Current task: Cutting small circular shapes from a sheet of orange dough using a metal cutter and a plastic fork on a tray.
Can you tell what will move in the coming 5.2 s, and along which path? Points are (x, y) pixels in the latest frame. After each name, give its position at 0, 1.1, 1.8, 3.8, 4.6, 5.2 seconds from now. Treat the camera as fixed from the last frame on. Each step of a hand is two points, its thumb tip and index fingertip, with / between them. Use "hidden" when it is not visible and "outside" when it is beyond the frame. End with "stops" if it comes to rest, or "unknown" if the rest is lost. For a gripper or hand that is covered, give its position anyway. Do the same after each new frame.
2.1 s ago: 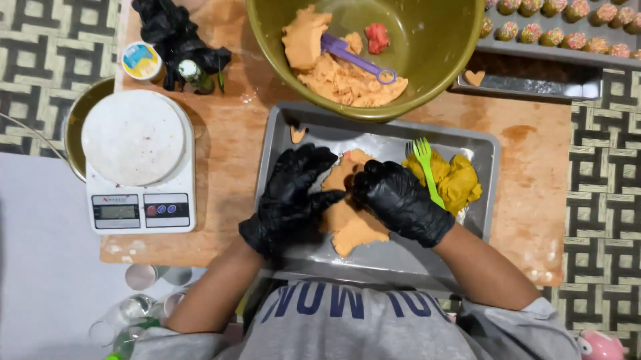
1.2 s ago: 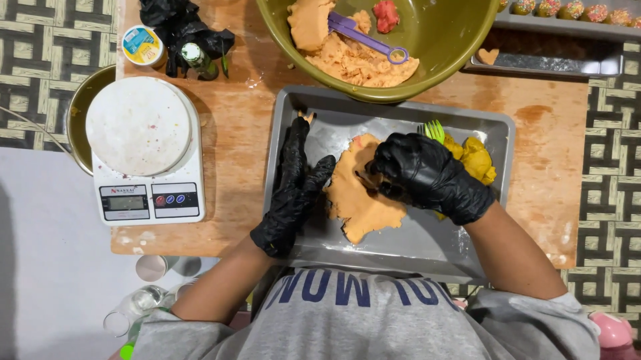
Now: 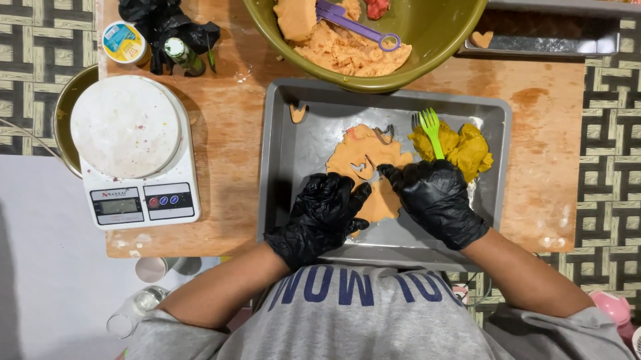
flattened orange dough sheet: (368, 178) (365, 179) (360, 177) (341, 188) stops
small notched orange dough cutout: hidden hidden (365, 169) (360, 167) (348, 165) (337, 164)
left hand: (361, 220)/(368, 184) (351, 195)/(341, 145) (345, 187)/(329, 141) outside (328, 161)/(295, 114) (296, 149)/(317, 140)
right hand: (397, 181)/(401, 170) (386, 177)/(391, 159) (380, 185)/(375, 165) (372, 179)/(355, 161) (362, 178)/(366, 159) (341, 177)/(337, 157)

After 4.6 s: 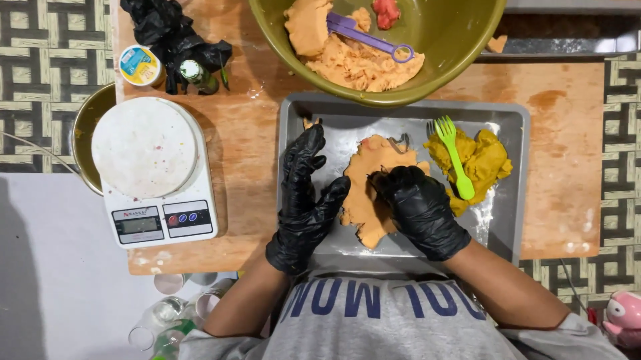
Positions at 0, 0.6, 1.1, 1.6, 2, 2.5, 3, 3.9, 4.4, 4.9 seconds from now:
small notched orange dough cutout: (365, 180) (355, 180) (336, 160) (345, 172) (361, 189) (360, 196) (371, 201) (346, 179) (331, 153) (316, 139)
left hand: (348, 180)/(315, 136) (314, 166)/(333, 155) (320, 167)/(334, 153) (346, 174)/(349, 158) (350, 185)/(354, 181) (352, 189)/(370, 187) (366, 193)/(369, 188) (355, 183)/(350, 163) (324, 166)/(324, 149) (316, 174)/(310, 151)
right hand: (379, 190)/(382, 171) (359, 193)/(355, 174) (357, 177)/(341, 153) (361, 199)/(354, 185) (386, 173)/(380, 159) (424, 155)/(415, 148) (368, 209)/(356, 180) (347, 183)/(342, 154) (336, 159)/(330, 138) (344, 144)/(338, 122)

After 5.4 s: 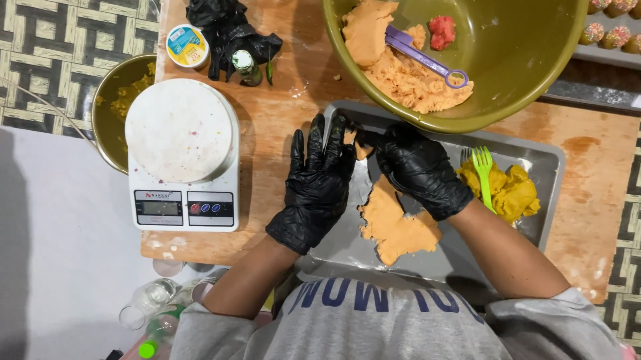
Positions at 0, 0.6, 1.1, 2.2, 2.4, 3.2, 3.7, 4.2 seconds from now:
small notched orange dough cutout: (362, 151) (364, 149) (368, 143) (367, 139) (366, 138) (371, 138) (371, 136) (365, 138)
left hand: (352, 150)/(356, 136) (366, 163)/(362, 127) (366, 159)/(362, 127) (367, 180)/(359, 137) (365, 167)/(359, 131) (375, 170)/(368, 127) (361, 172)/(346, 126) (354, 162)/(346, 126)
right hand: (380, 150)/(371, 134) (374, 139)/(374, 130) (371, 134)/(381, 135) (388, 154)/(401, 136) (387, 152)/(400, 135) (387, 152)/(400, 136) (370, 148)/(383, 131) (452, 182)/(452, 169)

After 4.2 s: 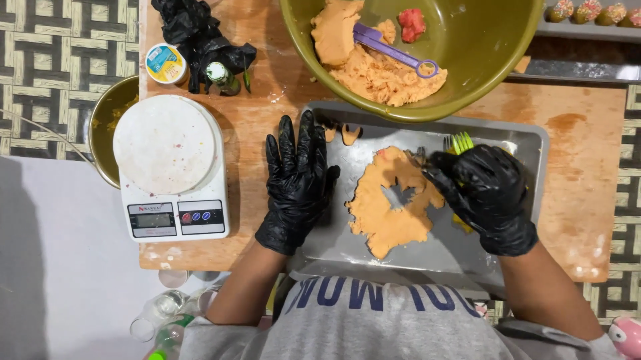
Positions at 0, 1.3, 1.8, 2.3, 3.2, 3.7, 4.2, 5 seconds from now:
flattened orange dough sheet: (391, 204) (391, 204) (391, 204) (391, 204) (385, 221) (407, 197) (404, 199) (416, 184)
small curved metal cutter: (418, 158) (420, 182) (386, 170) (297, 136) (356, 161) (358, 164) (363, 169) (364, 173)
left hand: (336, 160)/(323, 125) (400, 218)/(388, 173) (385, 179)/(386, 165) (295, 152)/(292, 136) (353, 166)/(353, 147) (356, 165)/(358, 152) (354, 175)/(361, 161) (358, 176)/(360, 167)
right hand: (433, 172)/(431, 159) (423, 187)/(422, 159) (438, 185)/(433, 165) (350, 186)/(338, 169) (378, 187)/(379, 158) (368, 283)/(341, 250) (367, 279)/(352, 258) (360, 215)/(356, 207)

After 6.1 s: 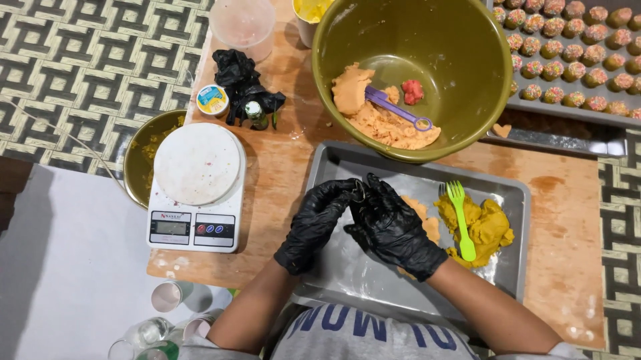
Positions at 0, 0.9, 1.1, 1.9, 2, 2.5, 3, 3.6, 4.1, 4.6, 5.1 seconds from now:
flattened orange dough sheet: (419, 224) (399, 234) (400, 235) (404, 232) (405, 232) (387, 233) (394, 239) (400, 232) stops
small curved metal cutter: (359, 191) (357, 188) (358, 190) (361, 192) (362, 192) (363, 192) (360, 191) (395, 225) stops
left hand: (352, 188)/(357, 177) (351, 186)/(353, 174) (352, 189)/(356, 176) (355, 193)/(360, 182) (355, 194)/(359, 182) (356, 194)/(361, 182) (357, 193)/(359, 181) (389, 226)/(393, 220) (398, 221)/(402, 214) (389, 210)/(390, 193) (390, 215)/(390, 187)
right hand: (346, 211)/(355, 186) (350, 242)/(358, 190) (346, 242)/(355, 189) (342, 243)/(344, 194) (343, 239)/(345, 193) (355, 247)/(367, 194) (352, 233)/(361, 186) (440, 211)/(436, 199) (423, 222)/(427, 212) (401, 233)/(407, 209) (399, 229)/(405, 208)

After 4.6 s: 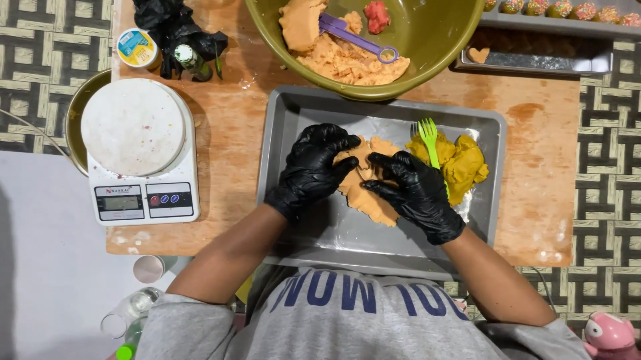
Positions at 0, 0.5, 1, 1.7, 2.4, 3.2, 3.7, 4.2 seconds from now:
flattened orange dough sheet: (366, 182) (366, 182) (366, 182) (366, 182) (366, 182) (366, 182) (374, 171) (374, 177)
small curved metal cutter: (365, 172) (366, 172) (367, 175) (364, 174) (363, 175) (375, 160) hidden hidden
left hand: (356, 159)/(355, 140) (359, 164)/(356, 133) (363, 162)/(343, 115) (368, 167)/(339, 109) (362, 158)/(334, 106) (357, 160)/(341, 111) (353, 209)/(358, 144) (376, 197)/(360, 136)
right hand: (369, 182)/(373, 156) (368, 177)/(372, 155) (368, 175)/(375, 163) (376, 164)/(380, 159) (369, 175)/(380, 163) (380, 161)/(379, 155) (369, 214)/(367, 177) (370, 190)/(383, 152)

